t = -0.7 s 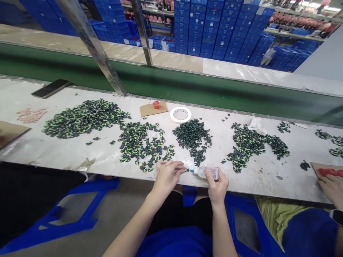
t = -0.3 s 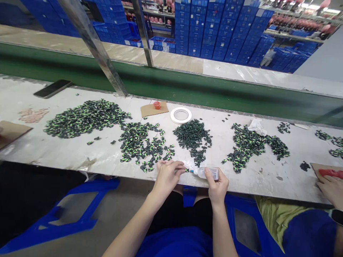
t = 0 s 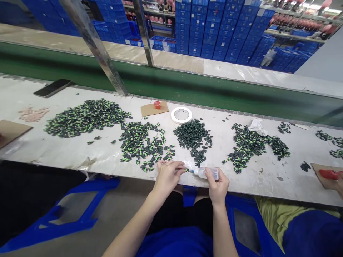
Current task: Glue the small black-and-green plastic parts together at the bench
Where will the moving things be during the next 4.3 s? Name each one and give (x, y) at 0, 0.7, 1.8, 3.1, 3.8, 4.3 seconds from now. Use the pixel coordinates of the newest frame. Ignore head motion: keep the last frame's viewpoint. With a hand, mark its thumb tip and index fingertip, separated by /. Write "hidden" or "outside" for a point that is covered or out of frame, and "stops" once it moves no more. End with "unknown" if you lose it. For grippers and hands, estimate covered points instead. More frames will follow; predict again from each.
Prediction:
small clear glue bottle with blue nozzle: (206, 173) (207, 173) (216, 158) stops
small black-and-green plastic part: (187, 170) (187, 170) (187, 170) (191, 172) (195, 181) (198, 184)
left hand: (183, 170)/(185, 169) (183, 170)/(186, 169) (185, 169)/(187, 170) (189, 174)/(191, 172) (192, 181)/(197, 181) (196, 185)/(199, 184)
right hand: (207, 168)/(207, 177) (207, 168)/(210, 179) (203, 166)/(200, 165) (193, 174)/(192, 175) (196, 183)/(201, 171) (200, 186)/(200, 174)

